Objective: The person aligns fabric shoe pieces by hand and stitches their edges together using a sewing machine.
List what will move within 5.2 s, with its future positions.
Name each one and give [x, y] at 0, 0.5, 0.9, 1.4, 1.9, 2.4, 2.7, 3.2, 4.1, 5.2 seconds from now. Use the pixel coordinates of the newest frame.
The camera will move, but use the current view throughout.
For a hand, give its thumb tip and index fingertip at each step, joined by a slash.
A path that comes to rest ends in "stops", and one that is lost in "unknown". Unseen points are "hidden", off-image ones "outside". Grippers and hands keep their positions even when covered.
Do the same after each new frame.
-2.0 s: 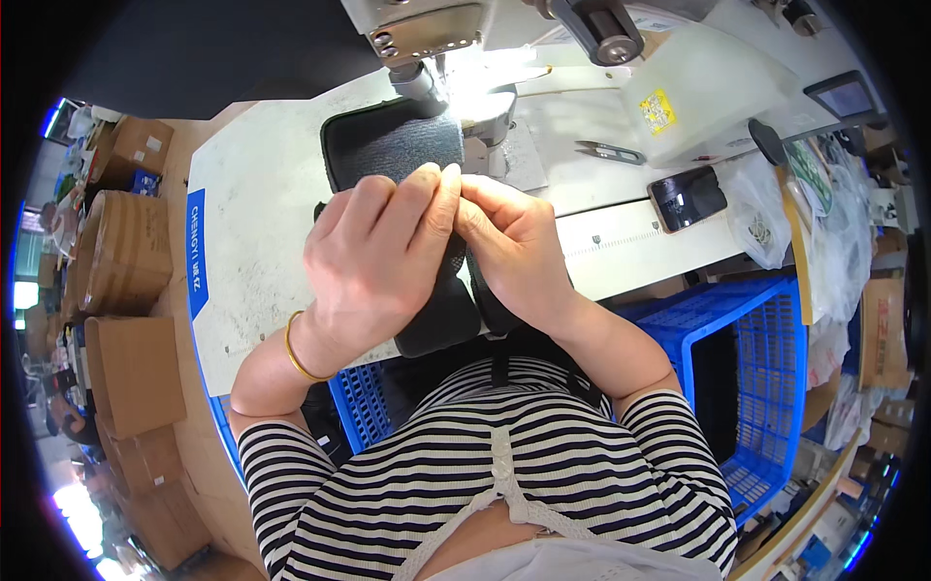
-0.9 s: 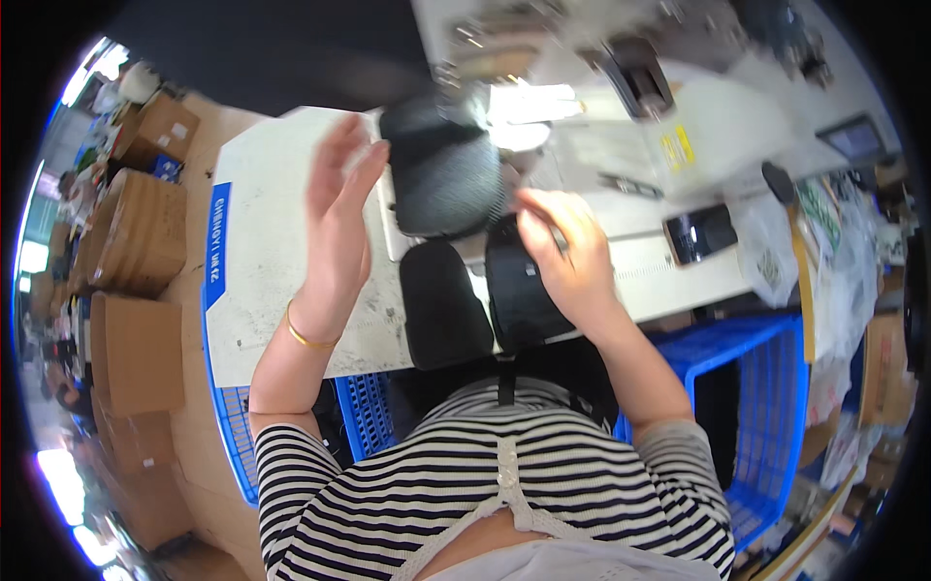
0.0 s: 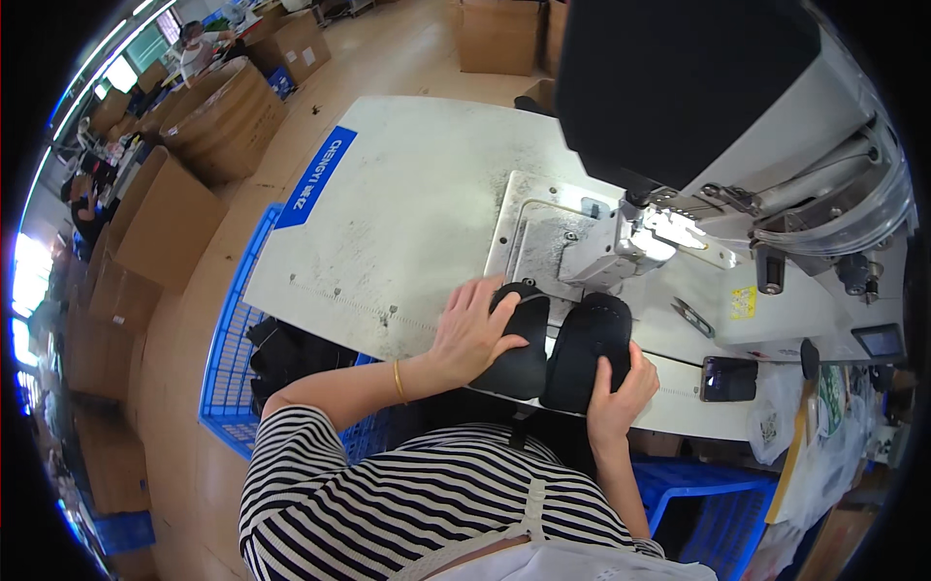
black fabric shoe piece: [514, 343] [622, 301] [671, 321] [661, 272] [701, 280] [730, 294] [719, 284] [705, 263] [698, 272] [696, 303]
black mesh shoe piece: [588, 353] [611, 287] hidden hidden hidden hidden hidden hidden hidden hidden
left hand: [522, 341]/[517, 288] [539, 259]/[543, 242] [536, 252]/[534, 225] [596, 186]/[596, 166] [587, 204]/[596, 168] [563, 276]/[603, 260] [570, 261]/[608, 243] [584, 243]/[616, 224] [576, 255]/[620, 239] [571, 299]/[602, 285]
right hand: [599, 361]/[636, 342] [595, 333]/[600, 315] [595, 345]/[601, 338] [622, 282]/[603, 284] [614, 270]/[599, 268] [589, 301]/[585, 255] [585, 284]/[589, 233] [580, 269]/[596, 213] [598, 286]/[600, 237] [612, 314]/[590, 324]

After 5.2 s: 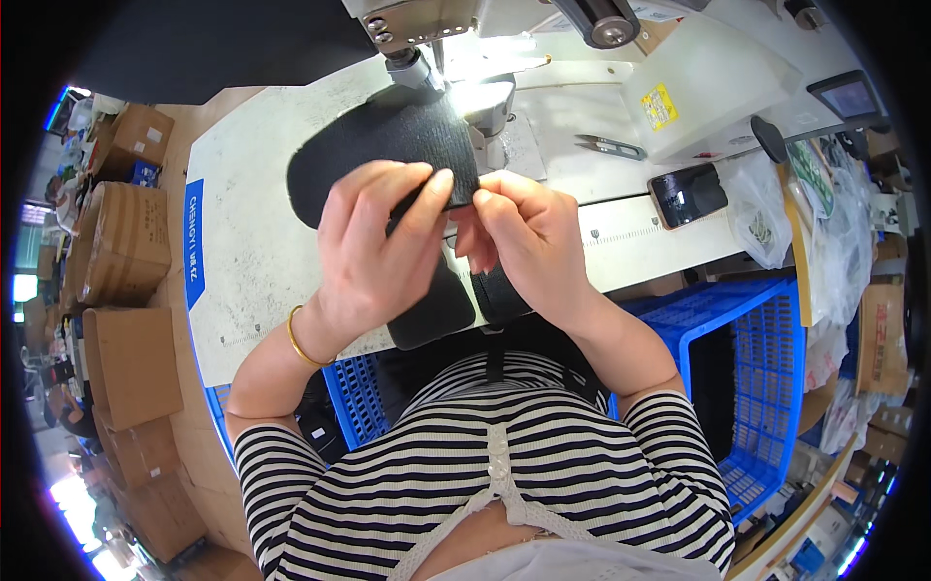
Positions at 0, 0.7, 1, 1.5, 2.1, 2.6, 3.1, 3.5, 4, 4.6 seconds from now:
black fabric shoe piece: [386, 148] [320, 113] [313, 118] [339, 101] [385, 142] [378, 107] [412, 150] hidden hidden hidden
black fabric shoe piece: [433, 308] [433, 308] [433, 308] [433, 308] [433, 308] [433, 308] [433, 308] [433, 308] [443, 280] [389, 235]
black mesh shoe piece: [498, 290] [498, 290] [498, 290] [498, 290] [498, 290] [498, 290] [498, 290] [502, 254] [505, 252] [458, 209]
left hand: [425, 209]/[439, 175] [403, 143]/[421, 114] [406, 131]/[421, 102] [389, 126]/[402, 97] [414, 207]/[435, 164] [430, 178]/[440, 131] [410, 148]/[394, 102] [356, 77]/[358, 73] [410, 264]/[382, 236] [347, 202]/[342, 171]
right hand: [478, 197]/[461, 223] [454, 143]/[426, 165] [453, 164]/[429, 181] [453, 176]/[433, 195] [442, 188]/[427, 197] [451, 158]/[426, 169] [474, 168]/[453, 169] [504, 257]/[533, 202] [514, 247]/[532, 201] [483, 265]/[480, 252]

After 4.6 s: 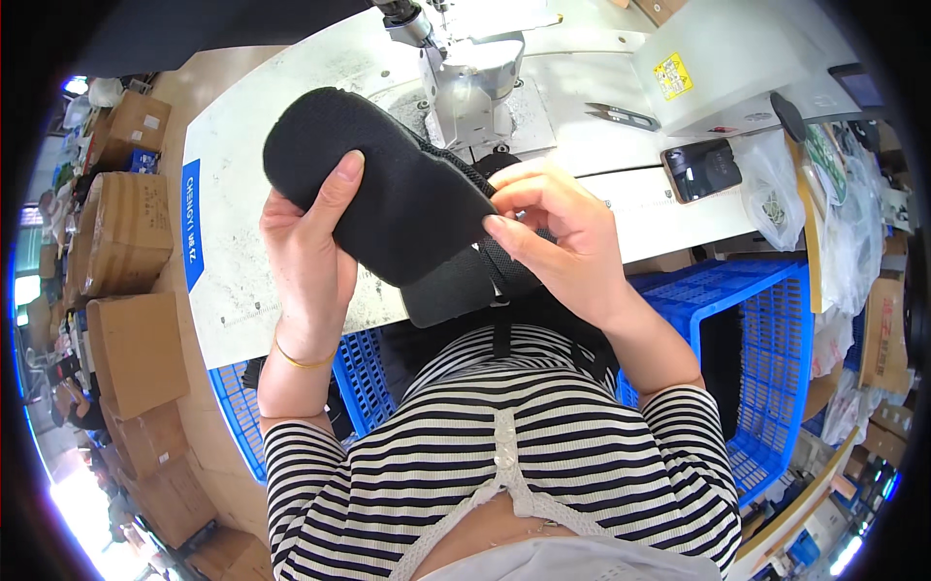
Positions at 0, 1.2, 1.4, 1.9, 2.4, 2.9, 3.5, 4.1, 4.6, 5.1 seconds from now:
black fabric shoe piece: [381, 186] [392, 70] [387, 68] [425, 51] [408, 35] [361, 19] [348, 26] [355, 66] [377, 102] [376, 83]
left hand: [343, 165]/[338, 133] [368, 19]/[366, 15] [355, 21]/[356, 16] [415, 128]/[412, 85] [392, 143]/[421, 95] [400, 107]/[415, 64] [407, 102]/[423, 57] [411, 140]/[439, 89] [416, 184]/[437, 155] [422, 158]/[446, 122]
right hand: [490, 230]/[487, 216] [478, 106]/[466, 138] [462, 112]/[451, 147] [478, 113]/[441, 115] [442, 141]/[401, 106] [418, 129]/[401, 66] [413, 131]/[402, 63] [441, 142]/[416, 95] [468, 160]/[445, 178] [482, 134]/[458, 156]

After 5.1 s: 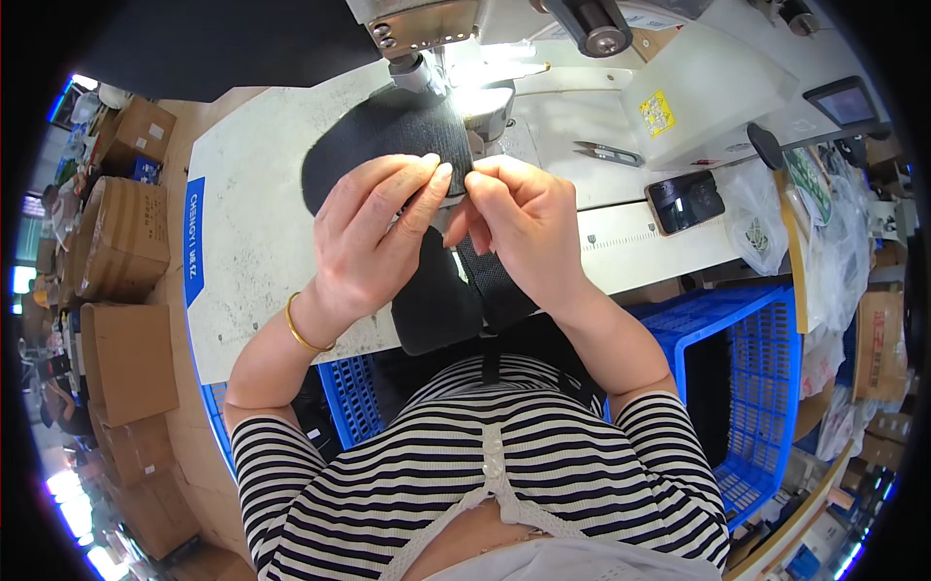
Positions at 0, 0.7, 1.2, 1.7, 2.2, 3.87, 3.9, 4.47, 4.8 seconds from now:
black fabric shoe piece: [386, 141] [319, 112] [316, 115] [372, 90] [383, 113] hidden hidden hidden hidden
black fabric shoe piece: [435, 299] [435, 299] [435, 299] [435, 299] [435, 299] [435, 299] [435, 299] [413, 269] [394, 220]
black mesh shoe piece: [499, 286] [499, 286] [499, 286] [499, 286] [499, 286] [500, 249] [503, 250] [571, 190] [453, 189]
left hand: [419, 198]/[442, 167] [402, 134]/[421, 106] [411, 135]/[425, 105] [408, 139]/[421, 104] [383, 180]/[421, 132] [375, 60]/[371, 55] [390, 68]/[377, 61] [408, 244]/[389, 214] [371, 200]/[365, 169]
right hand: [474, 178]/[452, 198] [461, 153]/[431, 165] [444, 171]/[423, 189] [437, 180]/[420, 198] [421, 174]/[416, 193] [511, 258]/[540, 223] [512, 255]/[542, 223] [596, 223]/[613, 203] [485, 248]/[477, 230]

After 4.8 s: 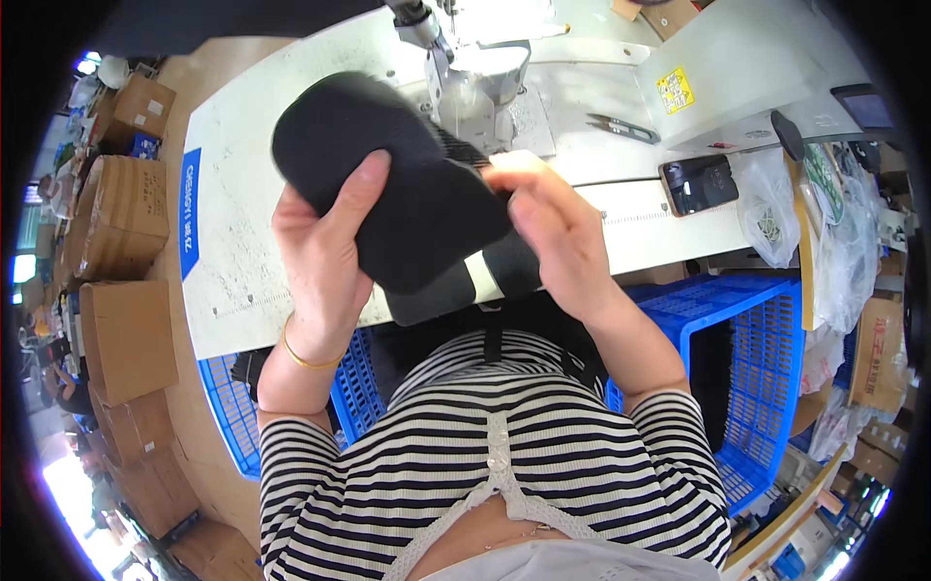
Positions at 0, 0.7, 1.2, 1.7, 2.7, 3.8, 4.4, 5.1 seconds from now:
black fabric shoe piece: [393, 182] [381, 121] [401, 91] [433, 74] [415, 58] [386, 24] [372, 66] [392, 109]
left hand: [369, 162]/[363, 130] [376, 87]/[364, 65] [390, 37]/[382, 27] [425, 128]/[421, 83] [400, 144]/[426, 100] [411, 95]/[428, 61] [403, 140]/[440, 91] [427, 199]/[450, 162]
right hand: [492, 216]/[483, 197] [481, 178]/[467, 185] [481, 110]/[459, 137] [480, 112]/[452, 136] [445, 167]/[406, 111] [426, 147]/[413, 75] [454, 143]/[426, 108] [464, 172]/[447, 186]

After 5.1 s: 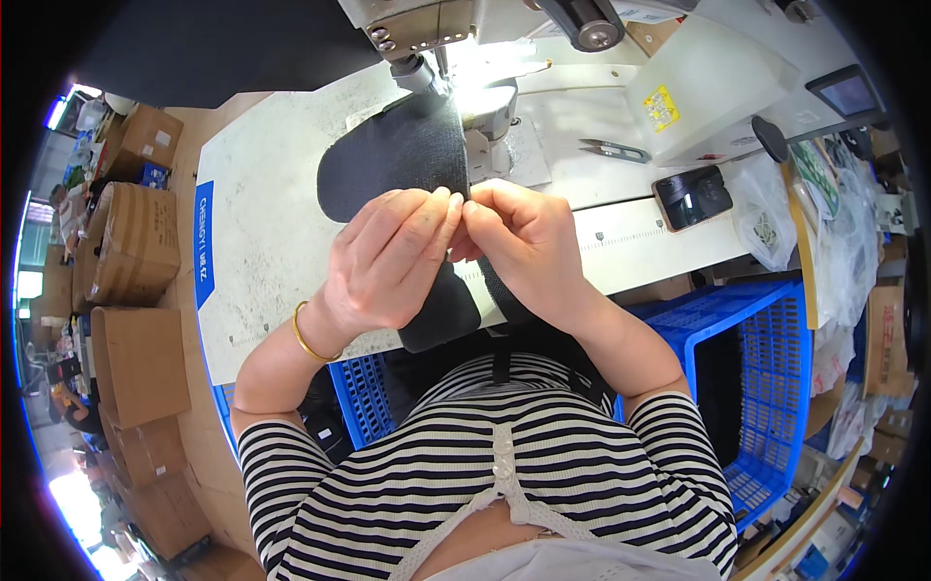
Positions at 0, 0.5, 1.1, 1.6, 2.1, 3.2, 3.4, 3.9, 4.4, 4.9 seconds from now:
black fabric shoe piece: [396, 157] [391, 132] [322, 123] [369, 121] [395, 128] [377, 100] [388, 106] [405, 143] hidden hidden
black fabric shoe piece: [439, 311] [439, 311] [439, 311] [439, 311] [439, 311] [439, 311] [439, 311] [439, 311] [439, 311] [416, 269]
black mesh shoe piece: [505, 293] [505, 293] [505, 293] [505, 293] [505, 293] [505, 293] [505, 293] [505, 293] [509, 253] [562, 203]
left hand: [432, 233]/[451, 199] [427, 189]/[447, 152] [410, 140]/[425, 104] [430, 159]/[436, 113] [354, 156]/[373, 116] [419, 149]/[437, 115] [425, 157]/[437, 118] [340, 126]/[310, 97] [390, 93]/[350, 72] [424, 251]/[375, 208]
right hand: [464, 207]/[450, 220] [479, 160]/[463, 186] [472, 155]/[452, 172] [461, 171]/[444, 188] [461, 166]/[446, 175] [447, 162]/[433, 178] [452, 158]/[432, 170] [468, 176]/[446, 181] [517, 261]/[546, 228] [590, 226]/[613, 205]

